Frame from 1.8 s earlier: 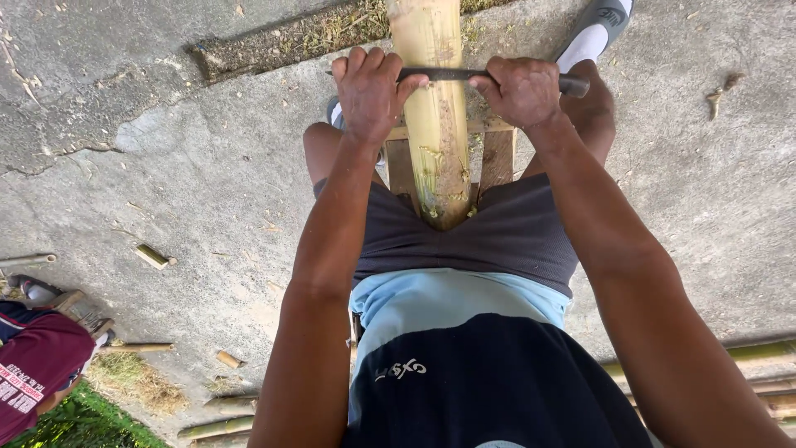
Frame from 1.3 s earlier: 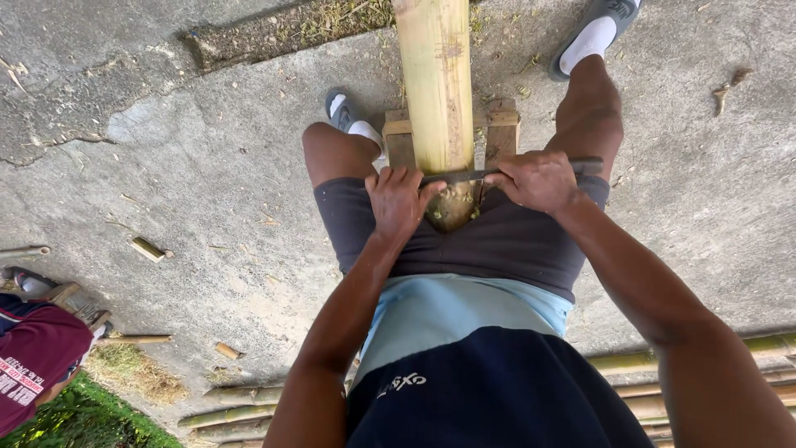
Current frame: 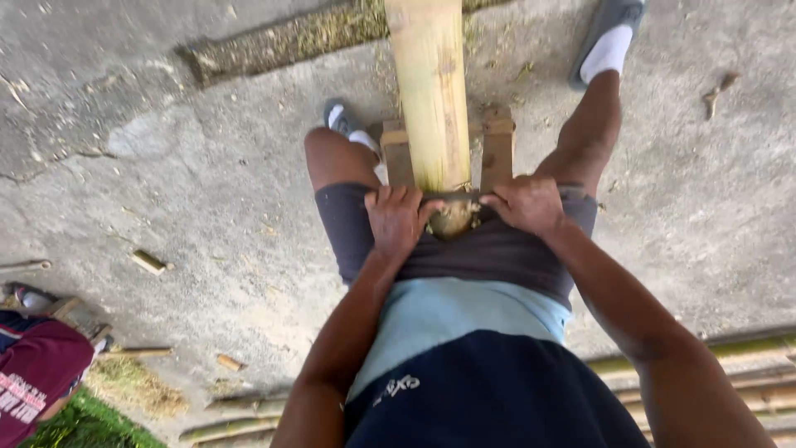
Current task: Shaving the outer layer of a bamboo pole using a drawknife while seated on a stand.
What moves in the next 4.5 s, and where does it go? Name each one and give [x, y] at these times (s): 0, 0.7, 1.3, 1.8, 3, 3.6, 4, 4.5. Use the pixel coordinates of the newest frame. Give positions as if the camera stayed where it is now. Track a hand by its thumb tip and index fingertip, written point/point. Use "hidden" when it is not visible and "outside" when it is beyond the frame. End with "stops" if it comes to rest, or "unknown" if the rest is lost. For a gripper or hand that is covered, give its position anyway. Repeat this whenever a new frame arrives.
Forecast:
dark long-bladed drawknife: [468, 195] [448, 46] [470, 189] [449, 6] [442, 37] [461, 163] [450, 89] [464, 171]
left hand: [440, 194]/[412, 192] [418, 49]/[386, 39] [445, 192]/[418, 190] [420, 12]/outside [406, 45]/[374, 38] [435, 172]/[408, 165] [429, 97]/[396, 95] [439, 180]/[410, 182]
right hand: [481, 201]/[505, 198] [457, 51]/[491, 61] [483, 192]/[508, 195] [469, 20]/[498, 32] [453, 41]/[484, 49] [474, 168]/[501, 171] [464, 93]/[492, 101] [473, 174]/[496, 176]

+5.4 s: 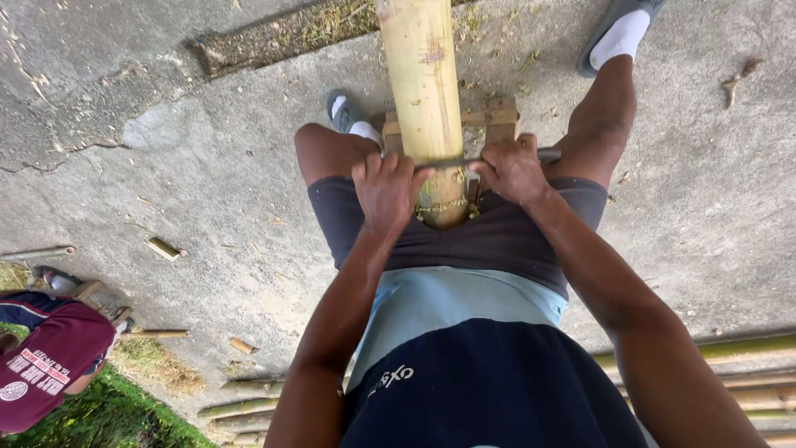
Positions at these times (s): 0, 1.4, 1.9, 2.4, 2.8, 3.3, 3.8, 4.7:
dark long-bladed drawknife: [455, 163] [447, 34] [452, 136] [451, 37] [449, 89] [451, 160] [432, 57] [434, 11]
left hand: [434, 173]/[407, 175] [431, 38]/[400, 35] [438, 147]/[411, 147] [437, 41]/[405, 43] [437, 99]/[410, 96] [430, 177]/[404, 178] [411, 70]/[376, 62] [404, 16]/[378, 7]
right hand: [468, 168]/[492, 169] [464, 37]/[485, 55] [471, 142]/[486, 143] [473, 37]/[489, 56] [466, 95]/[486, 102] [469, 155]/[488, 163] [456, 64]/[485, 69] [462, 20]/[492, 17]

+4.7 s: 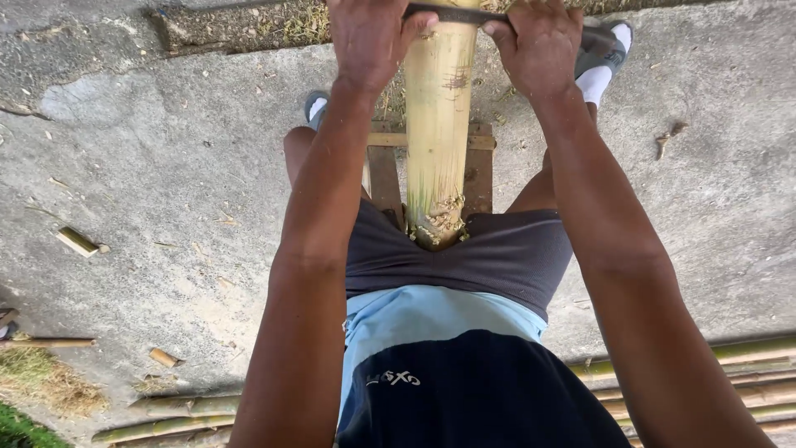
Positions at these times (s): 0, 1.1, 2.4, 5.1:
dark long-bladed drawknife: [465, 15] [480, 48] [481, 75] [469, 42]
left hand: [439, 13]/outside [451, 54]/[427, 39] [408, 70]/[400, 70] unknown
right hand: [489, 29]/[514, 32] [500, 49]/[530, 61] [498, 56]/[524, 81] [488, 57]/[517, 68]

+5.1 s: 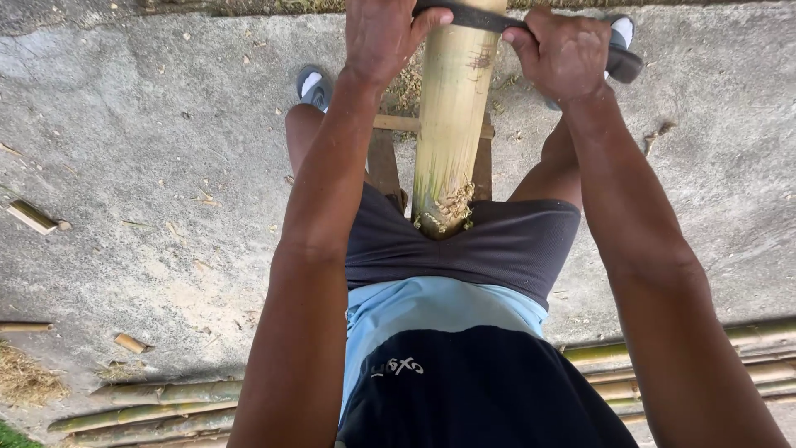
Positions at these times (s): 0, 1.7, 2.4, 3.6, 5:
dark long-bladed drawknife: [490, 21] [501, 21] [477, 191] [491, 129] [595, 67]
right hand: [510, 40]/[537, 54] [511, 32]/[539, 47] [492, 193]/[511, 198] [501, 144]/[524, 153] [567, 121]/[569, 128]

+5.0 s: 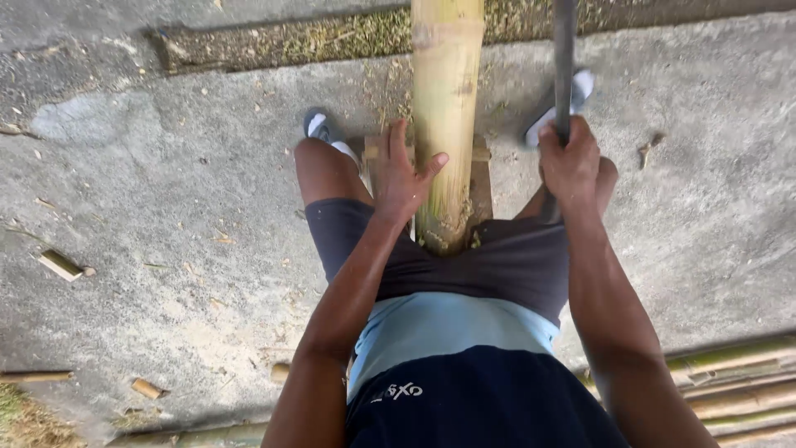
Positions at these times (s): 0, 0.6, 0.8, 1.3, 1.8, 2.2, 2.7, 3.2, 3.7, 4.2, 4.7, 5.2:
dark long-bladed drawknife: [563, 81] [469, 154] [472, 152] [470, 175] [465, 181] [467, 185] [459, 173] [519, 8] [470, 87] [469, 46] outside [463, 119]
thick shaved bamboo pole: [445, 109] [438, 44] [442, 61] [444, 83] [442, 82] [444, 83] [436, 76] [447, 71] stops
wooden stand: [427, 184] [427, 184] [427, 184] [413, 180] [411, 182] [407, 176] [407, 170] [434, 137] stops
left hand: [449, 164]/[403, 122] [448, 130]/[418, 101] [445, 117]/[411, 87] [413, 184]/[408, 185] [402, 165]/[403, 170] [405, 155]/[410, 162] [406, 153]/[415, 162] [383, 71]/[369, 59] [416, 110]/[397, 86] [402, 60]/[389, 52] outside [407, 134]/[396, 128]
right hand: [544, 132]/[547, 137] [463, 110]/[459, 117] [467, 85]/[461, 95] [452, 128]/[448, 131] [445, 142]/[437, 141] [448, 144]/[442, 141] [443, 129]/[439, 121] [512, 39]/[509, 41] [475, 100]/[510, 71] [503, 30]/[539, 45] outside [505, 103]/[520, 111]

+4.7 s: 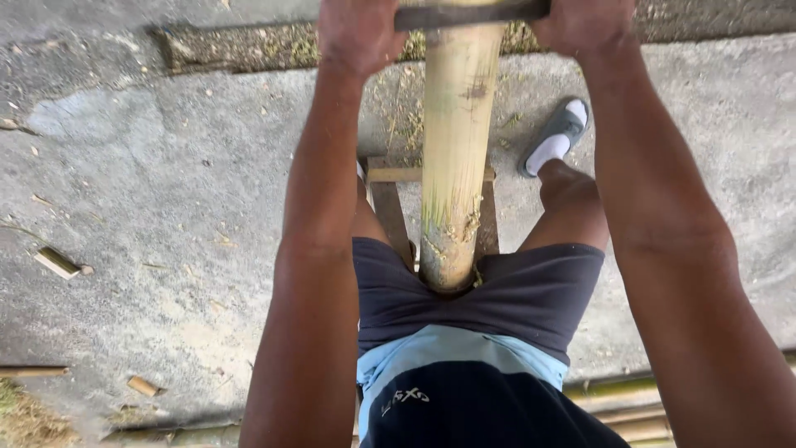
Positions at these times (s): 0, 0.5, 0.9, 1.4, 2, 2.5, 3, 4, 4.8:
dark long-bladed drawknife: [479, 14] [471, 166] [475, 156] [489, 41] [463, 194] [471, 132] [475, 126] [473, 154] [476, 160]
left hand: [404, 36]/[393, 19] [411, 179]/[399, 171] [411, 158]/[399, 145] [416, 36]/[403, 23] [403, 202]/[394, 190] [410, 141]/[400, 131] [413, 145]/[400, 131] [416, 164]/[407, 150] [414, 164]/[404, 156]
right hand: [540, 20]/[551, 15] [517, 152]/[532, 161] [520, 147]/[530, 153] [549, 33]/[559, 41] [504, 191]/[516, 192] [514, 135]/[530, 143] [516, 129]/[529, 129] [518, 154]/[527, 151] [524, 148]/[532, 155]

